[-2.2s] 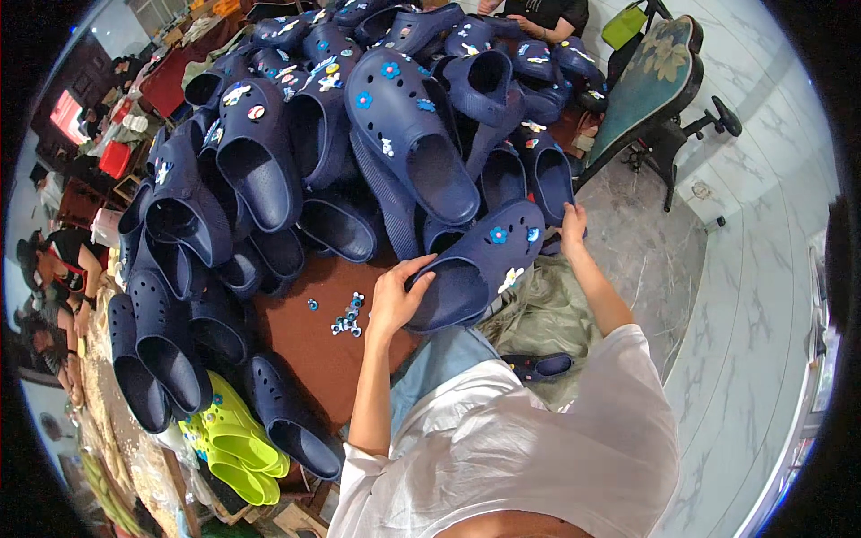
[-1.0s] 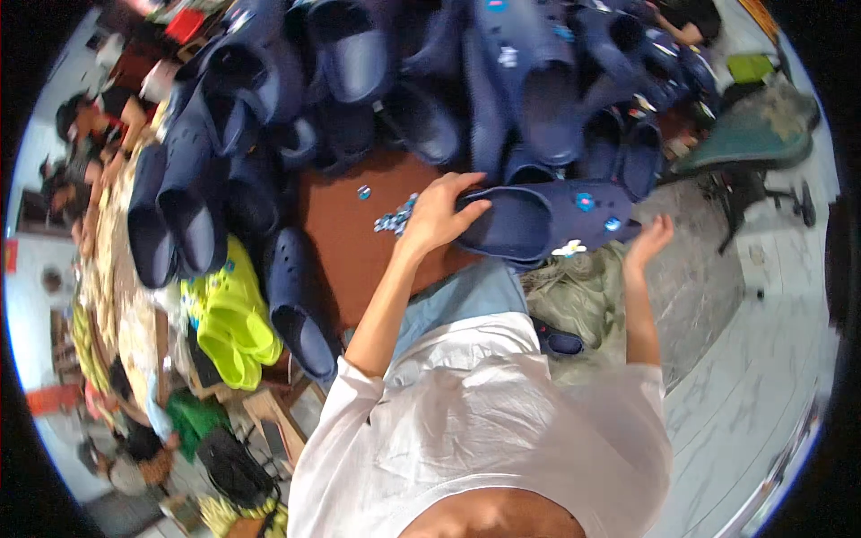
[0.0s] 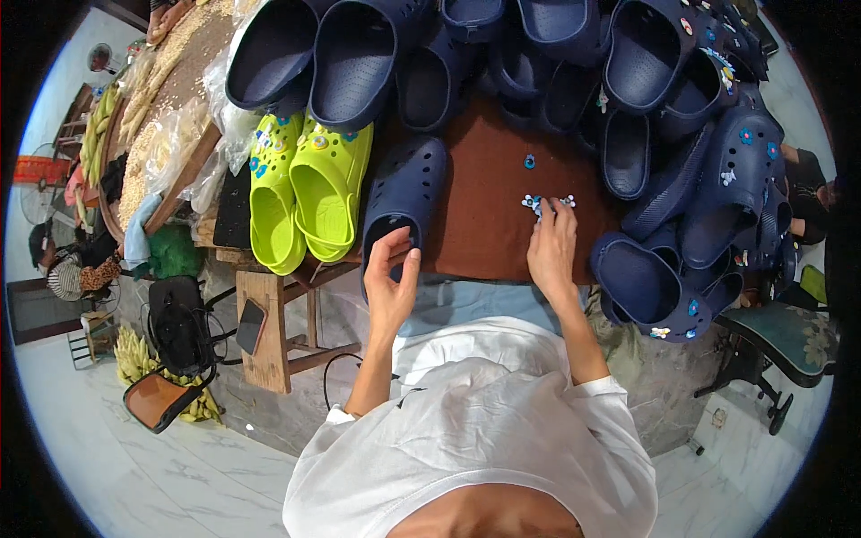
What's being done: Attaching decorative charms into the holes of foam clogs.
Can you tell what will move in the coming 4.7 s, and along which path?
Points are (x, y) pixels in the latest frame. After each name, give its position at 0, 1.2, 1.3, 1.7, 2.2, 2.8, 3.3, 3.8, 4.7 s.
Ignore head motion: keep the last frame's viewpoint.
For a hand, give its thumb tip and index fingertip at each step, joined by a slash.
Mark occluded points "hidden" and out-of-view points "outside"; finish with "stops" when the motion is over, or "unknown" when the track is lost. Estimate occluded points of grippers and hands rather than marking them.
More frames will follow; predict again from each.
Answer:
navy foam clog: (401, 208) (404, 206) (405, 205) (422, 217) (440, 232) (436, 242) (421, 249) (417, 256) (419, 240)
pink lollipop charm: hidden hidden hidden hidden (516, 207) (479, 187) (478, 203) (485, 219) (440, 200)
left hand: (414, 252)/(406, 232) (381, 200)/(397, 187) (379, 198)/(398, 185) (401, 221)/(414, 203) (438, 233)/(442, 216) (463, 256)/(459, 240) (463, 269)/(455, 251) (463, 280)/(457, 258) (415, 257)/(414, 238)
right hand: (542, 228)/(550, 201) (538, 221)/(538, 201) (536, 227)/(537, 206) (530, 226)/(528, 209) (524, 212)/(524, 204) (488, 197)/(491, 191) (489, 211)/(490, 197) (492, 224)/(487, 188) (538, 206)/(531, 191)

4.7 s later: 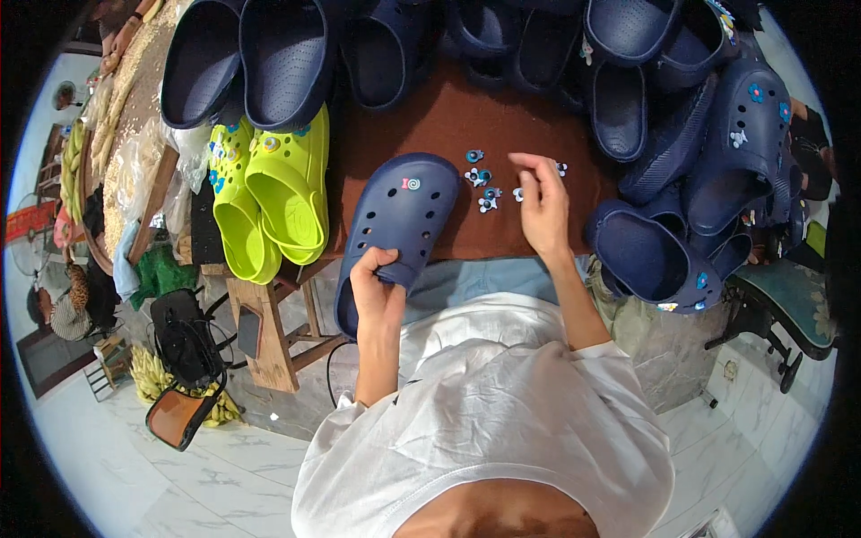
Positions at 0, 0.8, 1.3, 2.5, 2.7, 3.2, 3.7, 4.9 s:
navy foam clog: (394, 231) (412, 222) (418, 230) (418, 228) (416, 232) (399, 232) (410, 221) (404, 218)
pink lollipop charm: (410, 184) (417, 172) (435, 174) (446, 176) (440, 178) (407, 189) (410, 178) (406, 166)
white heart charm: hidden (509, 194) (469, 190) (464, 205) (460, 207) (428, 213) (433, 205) (430, 187)
white cartoon figure charm: (561, 168) (561, 168) (561, 168) (561, 168) (561, 168) (561, 168) (561, 168) (441, 228)
left hand: (391, 253)/(389, 229) (407, 239)/(409, 213) (425, 237)/(429, 220) (439, 256)/(430, 234) (431, 259)/(429, 237) (401, 263)/(401, 237) (400, 249)/(404, 217) (425, 242)/(416, 220)
right hand: (522, 178)/(512, 161) (512, 203)/(517, 194) (479, 200)/(480, 190) (467, 207)/(483, 155) (461, 209)/(475, 154) (429, 217)/(450, 163) (483, 203)/(502, 165) (454, 227)/(447, 218)

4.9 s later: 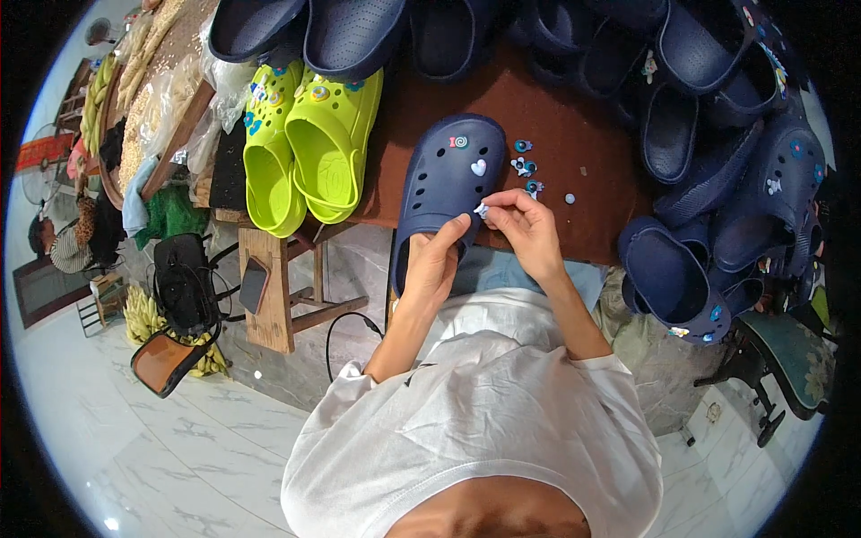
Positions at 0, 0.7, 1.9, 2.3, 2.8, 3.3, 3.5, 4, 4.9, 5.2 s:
navy foam clog: (445, 192) (445, 195) (445, 190) (432, 198) (437, 213) (439, 215) (439, 214) (433, 215) (424, 212) (431, 206)
pink lollipop charm: (457, 141) (456, 147) (455, 138) (482, 151) (510, 164) (513, 165) (514, 165) (517, 172) (468, 162) (477, 158)
white heart charm: (478, 167) (475, 175) (472, 166) (490, 179) hidden hidden hidden hidden (479, 193) (486, 189)
white cartoon figure charm: (482, 210) (470, 215) (470, 204) (481, 216) hidden hidden hidden hidden (471, 231) (478, 228)
round pale blue charm: (569, 198) (569, 198) (555, 193) (544, 193) (480, 186) (482, 192) (482, 195) (480, 201) (421, 189) (428, 185)
left hand: (464, 220)/(456, 198) (453, 226)/(452, 210) (398, 200)/(423, 182) (422, 214)/(438, 193) (452, 223)/(458, 198) (463, 229)/(466, 208) (465, 234)/(467, 213) (460, 240)/(461, 213) (398, 223)/(408, 200) (400, 224)/(413, 196)
right hand: (494, 211)/(488, 201) (475, 213)/(483, 211) (559, 200)/(561, 187) (542, 201)/(544, 186) (484, 195)/(486, 181) (493, 195)/(492, 185) (490, 198)/(490, 187) (485, 201)/(516, 151) (561, 183)/(561, 175) (536, 203)/(538, 191)

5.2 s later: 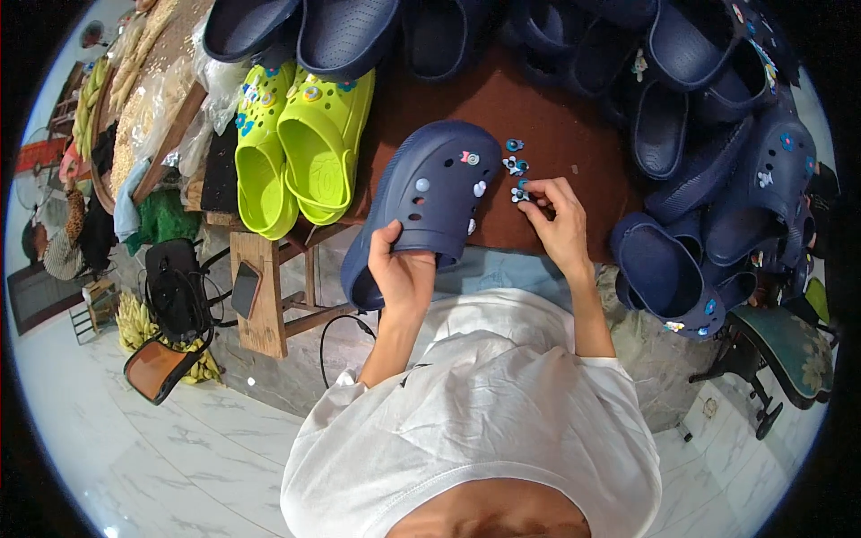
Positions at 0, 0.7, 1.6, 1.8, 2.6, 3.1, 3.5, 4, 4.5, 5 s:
navy foam clog: (424, 206) (431, 197) (426, 199) (429, 204) (474, 193) (563, 188) (607, 136) (519, 45) (530, 13) outside
pink lollipop charm: (470, 157) (498, 152) (498, 159) (501, 167) (512, 150) (591, 143) (649, 50) outside outside hidden
white heart charm: (479, 188) (498, 179) (495, 185) (498, 190) (524, 188) (598, 191) (666, 95) outside outside hidden
white cartoon figure charm: (471, 226) (488, 215) hidden hidden (508, 228) (573, 235) (650, 144) (556, 14) outside hidden
round pale blue charm: (421, 184) (455, 177) (459, 184) (458, 190) (454, 174) (528, 156) (589, 74) outside outside hidden
blue and white cartoon charm: (519, 195) (493, 200) (448, 215) (444, 220) (440, 205) (500, 188) (563, 103) (446, 14) outside hidden
left hand: (393, 223)/(405, 195) (426, 220)/(435, 203) (457, 221)/(443, 201) (452, 222)/(436, 201) (433, 205)/(448, 189) (506, 203)/(528, 190) (512, 239)/(484, 182) (464, 209)/(436, 150) (453, 187)/(433, 125) outside
right hand: (528, 202)/(531, 190) (504, 204)/(504, 191) (475, 220)/(461, 210) (478, 226)/(460, 212) (489, 262)/(520, 207) (485, 277)/(517, 222) (546, 239)/(577, 187) (497, 195)/(518, 127) (518, 231)/(520, 195) (521, 258)/(519, 241)

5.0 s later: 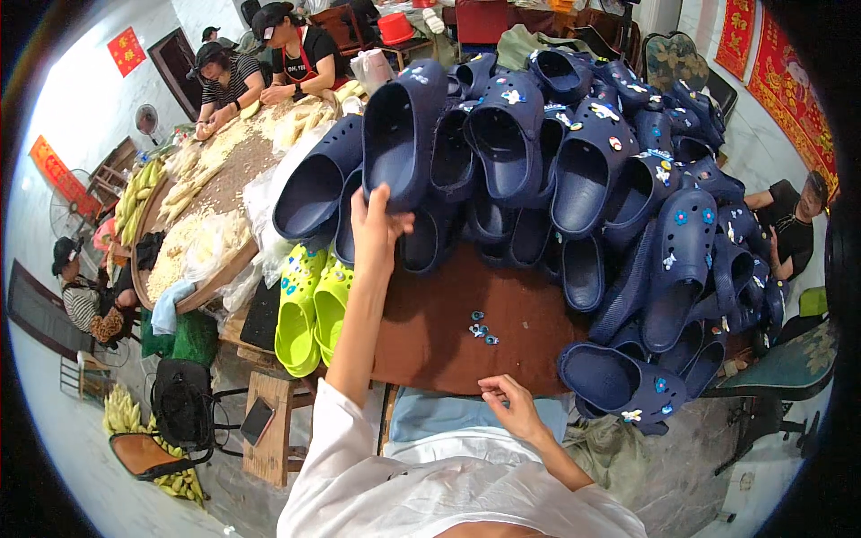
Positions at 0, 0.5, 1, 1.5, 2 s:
navy clog with blue flower charms: (628, 385) (628, 385) (628, 385) (620, 387) (573, 379)
navy foam clog: (401, 134) (421, 124) (433, 129) stops
left hand: (382, 186)/(379, 184) (401, 142)/(380, 146) (433, 193)/(415, 173) (571, 362)/(574, 338) (497, 344)/(506, 325)
right hand: (486, 395)/(483, 382) (481, 406)/(478, 395) (491, 413)/(489, 405) (507, 421)/(506, 415) (506, 421)/(504, 415)

